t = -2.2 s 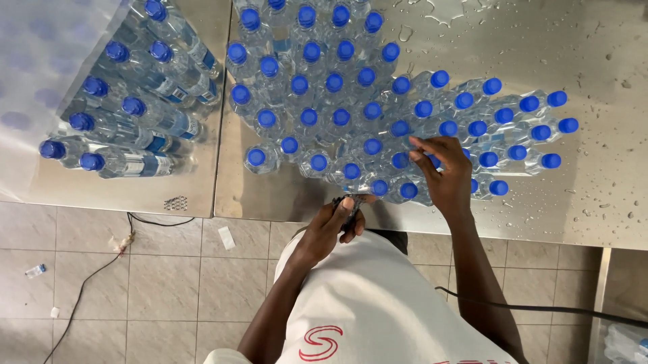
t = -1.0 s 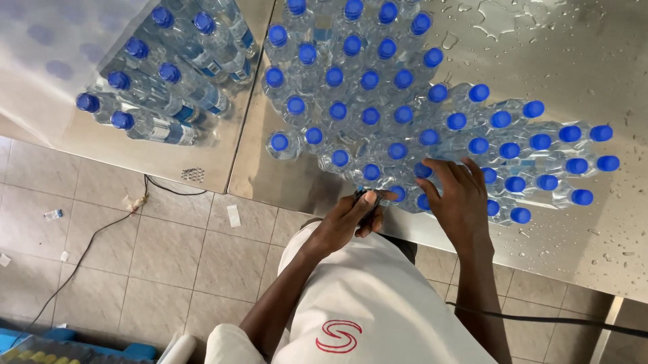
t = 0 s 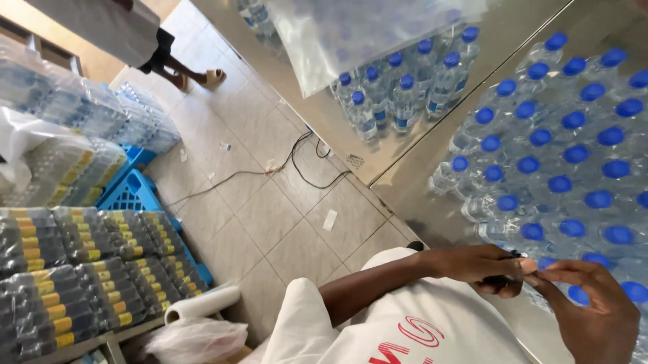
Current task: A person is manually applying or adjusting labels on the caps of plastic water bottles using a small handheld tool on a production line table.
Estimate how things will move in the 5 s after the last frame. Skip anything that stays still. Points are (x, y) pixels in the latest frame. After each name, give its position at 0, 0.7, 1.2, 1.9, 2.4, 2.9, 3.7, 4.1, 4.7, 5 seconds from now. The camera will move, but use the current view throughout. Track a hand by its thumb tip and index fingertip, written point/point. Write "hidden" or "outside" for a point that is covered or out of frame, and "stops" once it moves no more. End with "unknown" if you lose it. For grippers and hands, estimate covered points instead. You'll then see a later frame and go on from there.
bunch of plastic cap seals: (503, 271) (514, 264) (538, 247) (541, 246) (540, 243) (553, 248) (571, 263) (586, 249) (587, 242) (561, 250)
clear plastic cap seal: (533, 271) outside outside outside stops
clear plastic cap seal: hidden hidden hidden hidden hidden hidden (593, 264) outside outside outside
left hand: (533, 264)/(499, 294) (535, 249)/(550, 276) (553, 234)/(570, 258) (556, 229)/(574, 255) (554, 228)/(571, 252) (570, 219)/(593, 265) (601, 246)/(574, 289) (604, 231)/(583, 276) (604, 222)/(579, 271) (580, 226)/(558, 279)
right hand: (531, 279)/(542, 270) outside outside outside outside outside (609, 274)/(607, 263) outside outside outside

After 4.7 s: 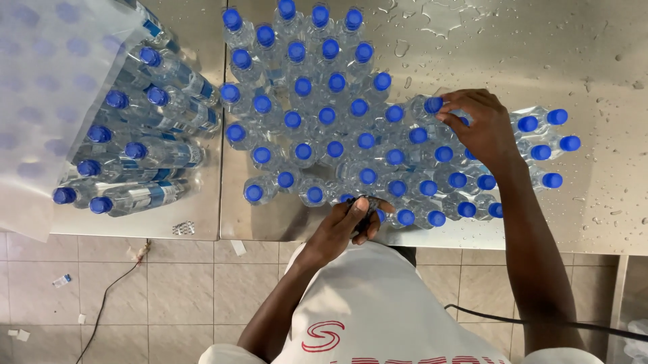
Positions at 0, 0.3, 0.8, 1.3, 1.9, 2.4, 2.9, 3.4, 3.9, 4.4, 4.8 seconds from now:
bunch of plastic cap seals: (366, 213) (356, 234) (364, 259) (382, 279) (390, 283) (412, 286) (421, 297) (447, 291) (425, 274) (405, 267) (404, 264)
clear plastic cap seal: hidden hidden (372, 246) (412, 249) (414, 221) (411, 221) (406, 218) (415, 223) stops
clear plastic cap seal: hidden hidden hidden hidden hidden hidden hidden (451, 280) (453, 238) (439, 192) (431, 189)
left hand: (362, 192)/(378, 238) (351, 210)/(372, 254) (361, 237)/(386, 264) (391, 264)/(404, 286) (390, 268)/(409, 262) (407, 272)/(424, 262) (410, 288)/(425, 273) (437, 268)/(462, 286) (428, 257)/(445, 263) (404, 250)/(425, 250) (403, 248)/(425, 250)
right hand: (441, 113)/(441, 108) (440, 117)/(439, 98) (374, 258)/(378, 236) (421, 246)/(422, 240) (414, 215)/(410, 211) (407, 227)/(409, 208) (405, 227)/(401, 205) (445, 285)/(445, 272) (452, 233)/(445, 229) (444, 190)/(435, 181) (427, 197)/(429, 175)

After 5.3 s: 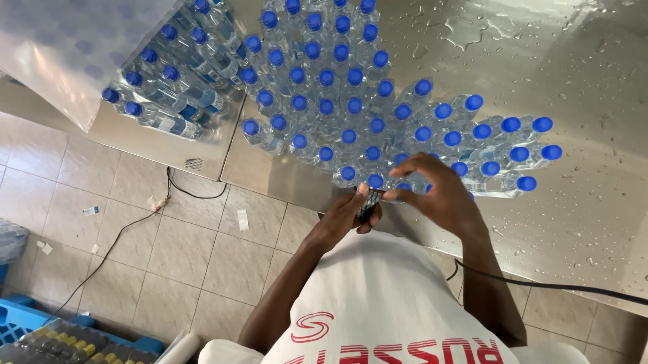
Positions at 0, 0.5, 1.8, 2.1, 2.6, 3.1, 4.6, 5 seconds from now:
bunch of plastic cap seals: (368, 205) (381, 206) (350, 214) (347, 215) (352, 208) (387, 202) (365, 193) (365, 195)
clear plastic cap seal: hidden (392, 195) (429, 127) (424, 127) (420, 130) (422, 131) hidden hidden
clear plastic cap seal: hidden hidden hidden hidden hidden (398, 187) (443, 108) (443, 110)
left hand: (365, 179)/(379, 220) (389, 187)/(393, 221) (352, 196)/(375, 200) (347, 198)/(372, 202) (353, 184)/(368, 219) (392, 179)/(411, 198) (372, 167)/(379, 207) (372, 170)/(381, 207)
right hand: (387, 197)/(391, 175) (395, 192)/(393, 190) (429, 132)/(433, 108) (423, 135)/(418, 119) (421, 143)/(412, 125) (395, 196)/(400, 180) (442, 114)/(451, 102) (443, 118)/(449, 101)

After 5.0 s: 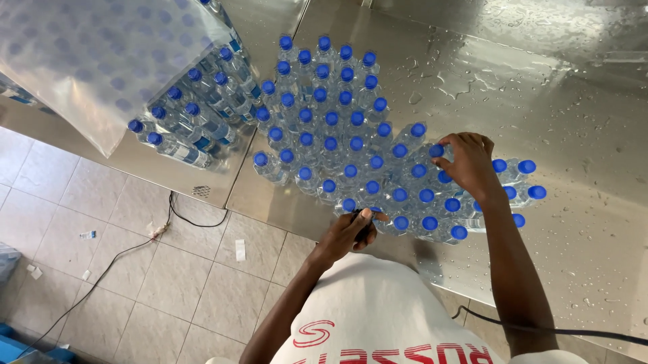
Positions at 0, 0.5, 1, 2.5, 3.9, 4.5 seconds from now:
bunch of plastic cap seals: (363, 226) (376, 227) (384, 228) (382, 217) (380, 224) (382, 225)
left hand: (371, 203)/(379, 238) (377, 204)/(395, 231) (396, 205)/(397, 245) (383, 190)/(394, 238) (389, 207)/(398, 232) (396, 205)/(395, 243)
right hand: (436, 159)/(442, 144) (384, 222)/(389, 209) (420, 197)/(416, 199) (425, 190)/(433, 171) (452, 164)/(451, 162) (438, 181)/(453, 172)

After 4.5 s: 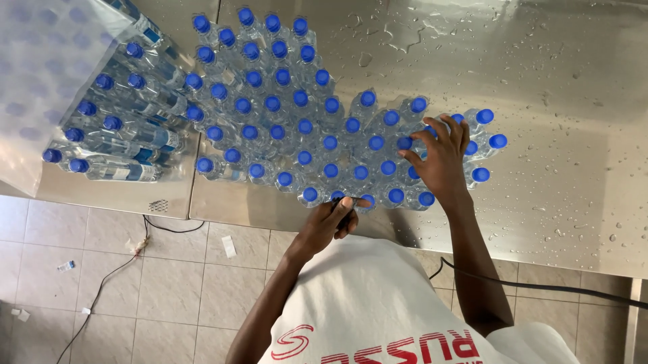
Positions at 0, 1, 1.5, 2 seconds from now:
bunch of plastic cap seals: (343, 214) (358, 233) (345, 234) (339, 233)
clear plastic cap seal: hidden (371, 220) (394, 155) (395, 158)
left hand: (353, 191)/(360, 230) (366, 217)/(369, 249) (349, 219)/(369, 226) (343, 217)/(363, 223)
right hand: (399, 149)/(413, 136) (374, 223)/(373, 221) (398, 155)/(396, 154) (403, 163)/(398, 157)

